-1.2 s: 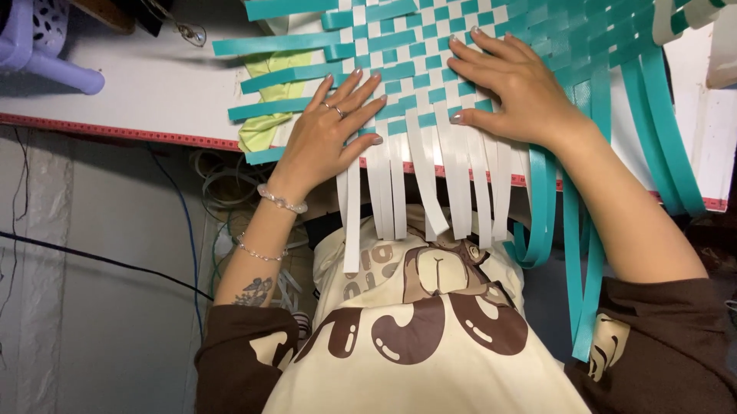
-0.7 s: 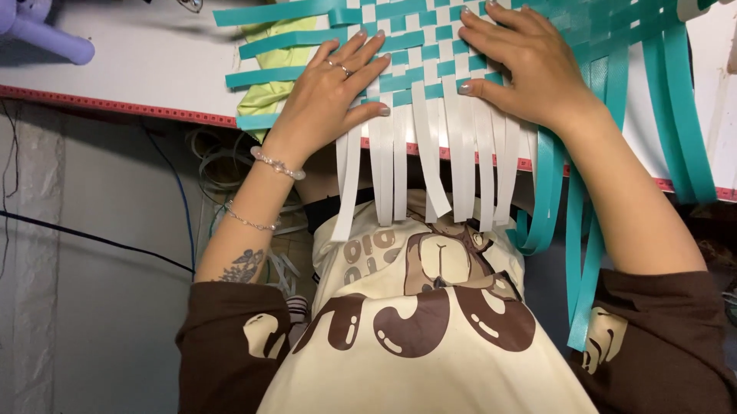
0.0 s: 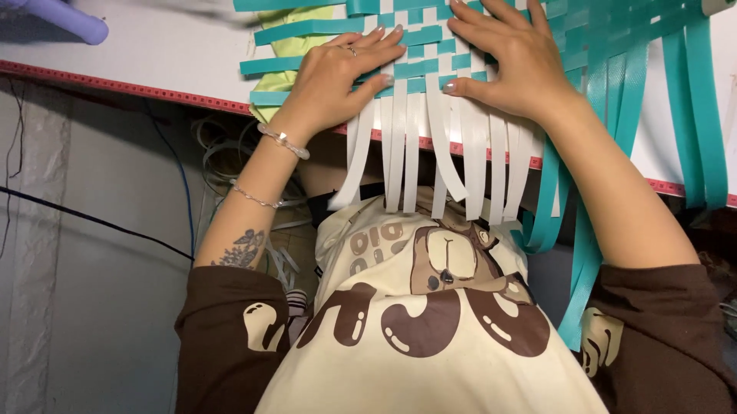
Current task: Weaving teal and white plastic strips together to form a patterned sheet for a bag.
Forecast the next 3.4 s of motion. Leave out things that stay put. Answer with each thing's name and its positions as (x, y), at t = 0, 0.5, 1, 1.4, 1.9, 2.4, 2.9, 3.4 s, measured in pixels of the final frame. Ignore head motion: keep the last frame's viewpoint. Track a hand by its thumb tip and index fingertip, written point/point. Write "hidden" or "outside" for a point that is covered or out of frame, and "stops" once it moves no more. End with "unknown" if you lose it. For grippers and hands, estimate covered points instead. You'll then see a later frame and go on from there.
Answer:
left hand: (388, 79)/(406, 47) (350, 116)/(371, 50) (358, 110)/(365, 48) (360, 100)/(368, 53) (354, 94)/(365, 46) (358, 93)/(349, 32) (356, 89)/(350, 37) (355, 99)/(348, 38)
right hand: (448, 87)/(449, 20) (451, 87)/(446, 23) (449, 98)/(445, 27) (452, 90)/(440, 67) (381, 166)/(350, 147) (400, 157)/(383, 149) (392, 139)/(373, 132) (383, 155)/(358, 125)

